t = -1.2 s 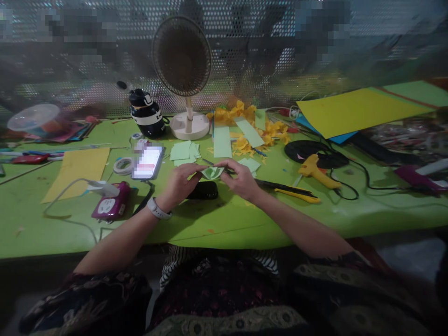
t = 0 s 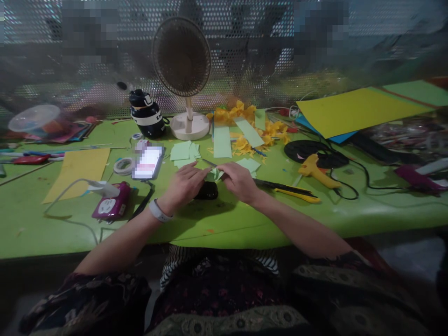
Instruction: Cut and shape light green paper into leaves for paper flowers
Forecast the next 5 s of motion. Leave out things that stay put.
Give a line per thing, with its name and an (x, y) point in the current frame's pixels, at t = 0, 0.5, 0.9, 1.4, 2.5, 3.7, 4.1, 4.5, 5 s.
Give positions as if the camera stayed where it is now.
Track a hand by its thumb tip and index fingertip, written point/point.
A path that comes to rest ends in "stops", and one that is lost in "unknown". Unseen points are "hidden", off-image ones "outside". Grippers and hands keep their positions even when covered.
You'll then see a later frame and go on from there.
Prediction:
left hand: (202, 176)/(213, 170) (204, 176)/(212, 172) (206, 178)/(205, 183) (208, 178)/(204, 185) (207, 167)/(210, 173) (213, 172)/(213, 173) (213, 172)/(214, 173) (211, 169)/(211, 171) (210, 169)/(210, 171)
right hand: (219, 173)/(212, 173) (217, 175)/(212, 173) (214, 176)/(213, 176) (214, 177)/(213, 176) (215, 177)/(208, 164) (214, 173)/(219, 175) (216, 172)/(218, 178) (217, 179)/(211, 170) (217, 177)/(213, 173)

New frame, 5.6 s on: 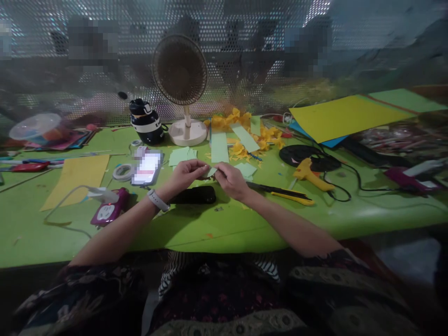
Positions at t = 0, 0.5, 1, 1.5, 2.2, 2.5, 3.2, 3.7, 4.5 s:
left hand: (211, 169)/(210, 169) (212, 170)/(211, 171) (209, 178)/(208, 175) (209, 180)/(209, 179) (207, 175)/(207, 180) (206, 175)/(206, 177) (202, 175)/(206, 170) (203, 179)/(208, 167) (201, 183)/(208, 173)
right hand: (214, 171)/(212, 174) (210, 169)/(216, 177) (210, 167)/(216, 176) (210, 172)/(212, 177) (209, 175)/(209, 177) (209, 174)/(208, 176) (207, 178)/(206, 174) (213, 175)/(212, 179) (211, 180)/(210, 186)

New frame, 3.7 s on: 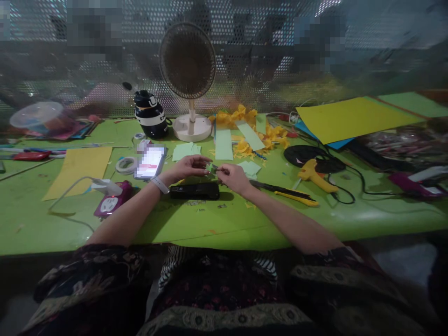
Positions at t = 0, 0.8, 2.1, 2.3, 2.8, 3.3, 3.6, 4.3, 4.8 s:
black stapler: (195, 191) (195, 191) (195, 191) (195, 191) (195, 191) (195, 191) (195, 191) (195, 192) (199, 182)
left hand: (208, 175)/(212, 163) (205, 178)/(212, 169) (202, 176)/(208, 171) (203, 175)/(206, 169) (201, 176)/(203, 179) (204, 171)/(201, 174) (206, 171)/(201, 173) (196, 198)/(199, 193) (202, 179)/(204, 175)
right hand: (217, 172)/(216, 176) (214, 177)/(214, 182) (214, 177)/(210, 170) (214, 177)/(209, 171) (215, 175)/(209, 174) (217, 172)/(216, 173) (219, 170)/(218, 172) (211, 179)/(208, 176) (212, 184)/(209, 174)

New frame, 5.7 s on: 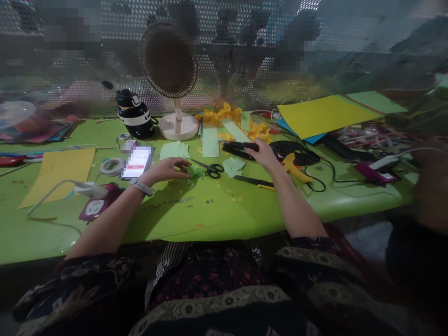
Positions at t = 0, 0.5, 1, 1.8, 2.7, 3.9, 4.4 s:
light green paper strip: (210, 142) (210, 142) (210, 142) (210, 142) (210, 142) (199, 155) (201, 171)
left hand: (190, 177)/(191, 167) (191, 178)/(193, 168) (168, 153)/(169, 150) (141, 124)/(140, 114) (170, 145)/(170, 142) (191, 160)/(191, 163) (187, 161)/(193, 167)
right hand: (245, 150)/(247, 147) (233, 152)/(232, 148) (241, 148)/(238, 148) (249, 144)/(244, 144) (223, 138)/(222, 131) (193, 175)/(192, 176) (202, 161)/(203, 160)

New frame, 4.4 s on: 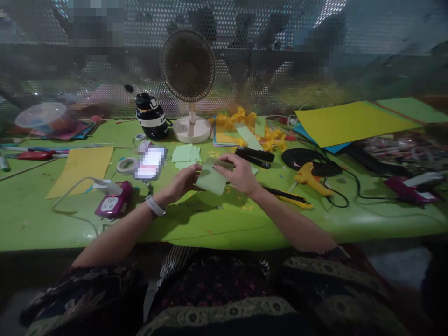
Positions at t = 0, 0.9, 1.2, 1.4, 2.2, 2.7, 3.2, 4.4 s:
light green paper strip: (213, 176) (211, 175) (213, 178) (215, 181) (215, 185) (215, 185) (214, 187) (212, 145)
left hand: (199, 165)/(205, 172) (211, 186)/(210, 171) (211, 185)/(211, 174) (212, 183)/(212, 176) (211, 179)/(211, 176) (210, 180)/(211, 178) (214, 204)/(213, 199) (200, 169)/(198, 161)
right hand: (214, 166)/(215, 165) (213, 170)/(205, 161) (214, 167)/(207, 161) (212, 168)/(207, 164) (211, 167)/(209, 166) (212, 167)/(209, 168) (211, 167)/(209, 170) (218, 154)/(226, 162)

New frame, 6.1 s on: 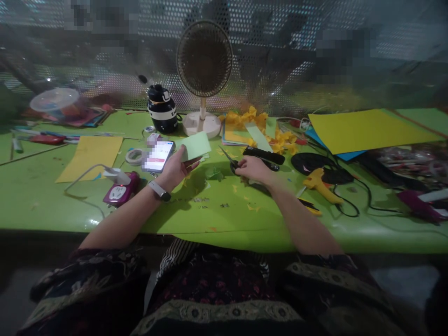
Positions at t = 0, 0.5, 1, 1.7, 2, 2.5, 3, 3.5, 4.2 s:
light green paper strip: (195, 147) (189, 144) (196, 146) (202, 150) (201, 150) (202, 149) (207, 152) (208, 153) (211, 154)
black-handled scissors: (232, 162) (224, 166) (225, 163) stops
left hand: (185, 145)/(187, 146) (179, 146)/(182, 147) (190, 151)/(192, 150) (200, 159)/(198, 157) (200, 158)/(197, 157) (199, 158)/(196, 156) (203, 162)/(196, 161) (205, 164)/(200, 161) (207, 165)/(200, 165)
right hand: (234, 173)/(238, 169) (225, 160)/(224, 175) (228, 154)/(227, 168) (229, 152)/(226, 168) stops

